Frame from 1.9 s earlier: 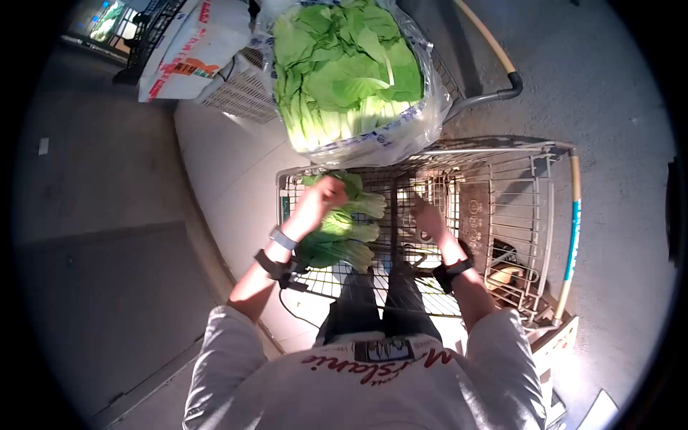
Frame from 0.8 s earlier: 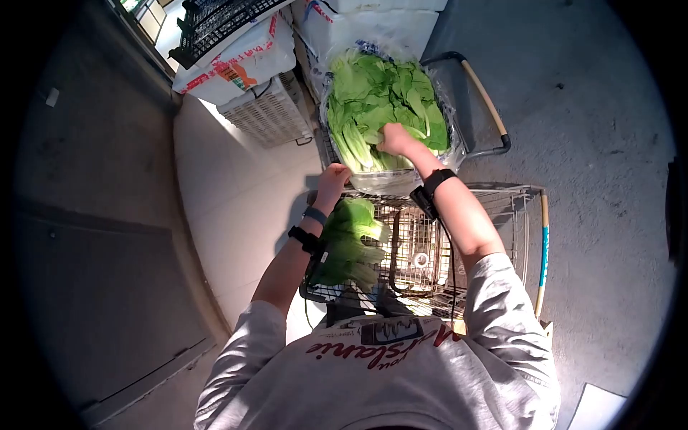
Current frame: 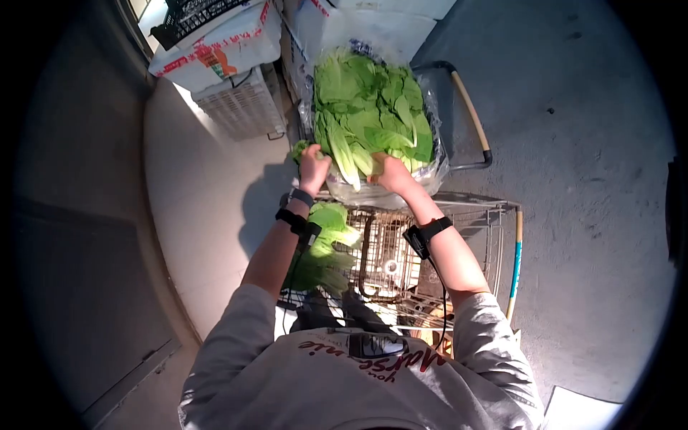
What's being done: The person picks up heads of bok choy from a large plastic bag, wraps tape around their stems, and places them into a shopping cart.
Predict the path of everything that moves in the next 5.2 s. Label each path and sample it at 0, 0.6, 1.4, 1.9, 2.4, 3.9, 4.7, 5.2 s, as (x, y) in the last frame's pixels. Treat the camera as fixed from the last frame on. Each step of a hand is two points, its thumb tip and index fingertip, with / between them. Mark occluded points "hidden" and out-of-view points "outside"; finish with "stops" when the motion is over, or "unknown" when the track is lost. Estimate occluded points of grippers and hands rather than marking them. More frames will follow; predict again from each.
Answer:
bunch of bok choy: (341, 150) (321, 156) (309, 159) (307, 167) (311, 165) (345, 172) (336, 179) (335, 181)
left hand: (326, 156)/(318, 143) (319, 195)/(327, 184) (324, 185)/(325, 181) (323, 184)/(326, 182) (329, 189)/(334, 189) (341, 184)/(360, 184) (333, 191)/(342, 192) (333, 194)/(341, 192)
right hand: (370, 175)/(375, 152) (347, 164)/(351, 159) (326, 188)/(330, 177) (355, 170)/(369, 142) (378, 132)/(389, 132) (351, 215)/(382, 185) (417, 175)/(430, 170) (416, 172)/(437, 168)

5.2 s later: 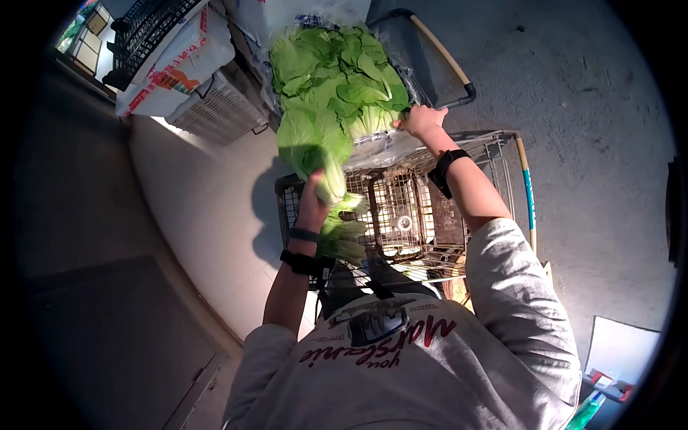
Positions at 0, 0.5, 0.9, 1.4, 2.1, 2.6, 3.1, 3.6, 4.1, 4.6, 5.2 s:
right hand: (396, 122)/(417, 113) (403, 113)/(416, 113) (406, 108)/(415, 104) (416, 91)/(421, 89) (400, 114)/(405, 107) (395, 111)/(401, 105) (388, 121)/(402, 112) (389, 107)/(402, 110) (393, 113)/(403, 115) (401, 126)/(412, 132) (383, 147)/(420, 117)

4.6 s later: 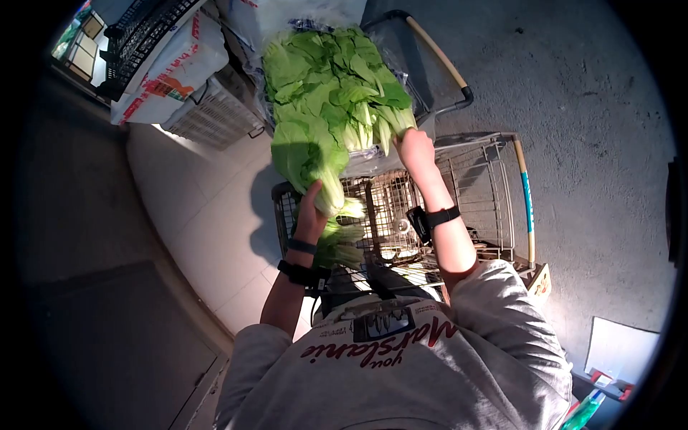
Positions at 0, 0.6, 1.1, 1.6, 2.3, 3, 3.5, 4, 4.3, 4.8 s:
bunch of bok choy: (313, 160) (315, 162) (313, 164) (313, 165) (313, 171) (344, 230) (314, 204) (301, 214) (305, 212) (300, 219)
left hand: (318, 180)/(321, 171) (320, 179)/(325, 172) (319, 181)/(325, 173) (320, 183)/(325, 175) (325, 188)/(333, 180) (361, 238)/(360, 228) (315, 231)/(327, 212) (306, 237)/(315, 221) (310, 235)/(320, 221) (306, 242)/(312, 226)
right hand: (394, 134)/(406, 139) (376, 155)/(414, 124) (428, 141)/(436, 125) (408, 170)/(403, 153) (327, 207)/(339, 182) (361, 268)/(358, 240) (386, 162)/(388, 160) (360, 125)/(369, 122) (356, 142)/(370, 133) (352, 102)/(357, 108)

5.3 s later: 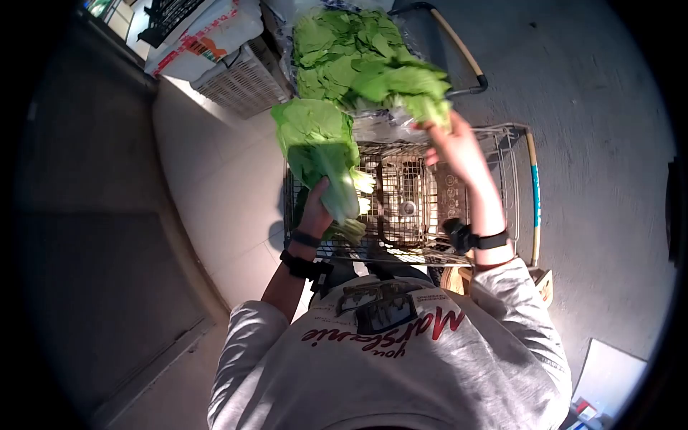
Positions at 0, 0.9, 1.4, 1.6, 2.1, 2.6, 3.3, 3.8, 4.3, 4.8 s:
bunch of bok choy: (324, 157) (376, 177) (396, 189) (415, 191) (412, 219) (417, 209) (404, 219) (403, 219) (399, 232) (400, 231)
left hand: (322, 175)/(333, 167) (395, 199)/(395, 195) (379, 197)/(392, 200) (385, 195)/(403, 197) (390, 182)/(414, 204) (412, 205)/(398, 165) (388, 188)/(391, 188) (408, 206)/(394, 178) (404, 220)/(399, 203) (399, 218)/(392, 201)
right hand: (431, 121)/(429, 106) (379, 225)/(381, 207) (431, 218)/(429, 208) (434, 216)/(426, 206) (418, 233)/(423, 205) (428, 214)/(423, 187) (417, 221)/(406, 202) (417, 189)/(408, 179) (410, 199)/(393, 204) (409, 202)/(392, 204)

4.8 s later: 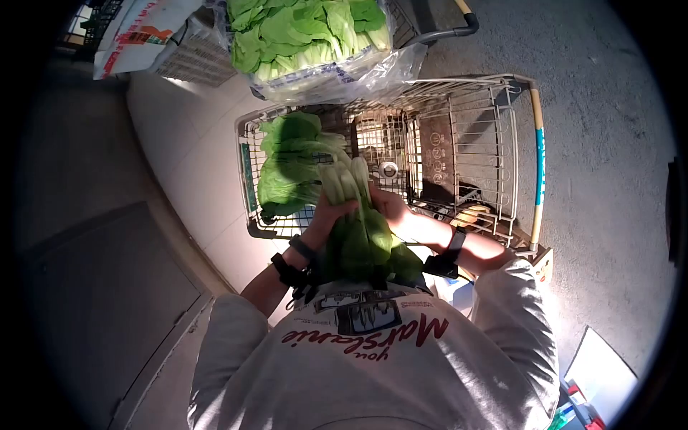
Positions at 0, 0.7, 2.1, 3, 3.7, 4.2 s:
bunch of bok choy: (358, 215) (369, 218) (341, 222) (281, 234) (304, 250) (306, 251)
roll of clear tape: (388, 169) (388, 169) hidden (383, 165) (340, 212) (344, 225)
left hand: (354, 202)/(348, 178) (367, 206)/(362, 176) (316, 185)/(342, 178) (239, 216)/(252, 195) (296, 217)/(315, 199) (315, 228)/(326, 206)
right hand: (369, 179)/(350, 180) (381, 195)/(390, 170) (388, 169)/(374, 156) (384, 170)/(383, 153) (332, 219)/(330, 195) (333, 230)/(328, 205)

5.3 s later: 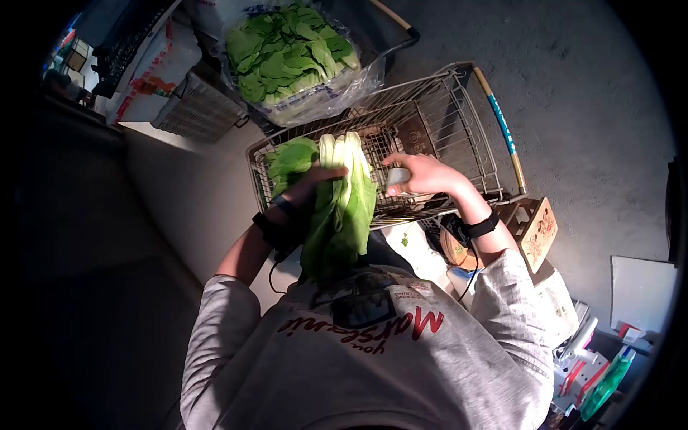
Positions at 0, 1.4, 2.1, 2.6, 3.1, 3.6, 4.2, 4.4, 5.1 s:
bunch of bok choy: (342, 202) (400, 218) (404, 231) (405, 228) (406, 227) (402, 221) (400, 221) (398, 220) (376, 197)
roll of clear tape: (398, 176) (416, 173) (420, 190) (408, 188) (403, 190) (400, 183) (396, 211) (398, 208) (404, 200)
left hand: (347, 168)/(355, 165) (414, 191)/(419, 174) (418, 213)/(416, 202) (419, 218)/(416, 201) (413, 227)/(401, 203) (408, 225)/(396, 202) (407, 226)/(394, 206) (407, 223)/(396, 204) (375, 196)/(381, 194)
right hand: (389, 191)/(386, 161) (422, 190)/(411, 156) (423, 197)/(422, 175) (417, 194)/(397, 182) (402, 187)/(393, 185) (404, 180)/(389, 182) (398, 204)/(401, 215) (405, 206)/(398, 209) (406, 197)/(394, 196)

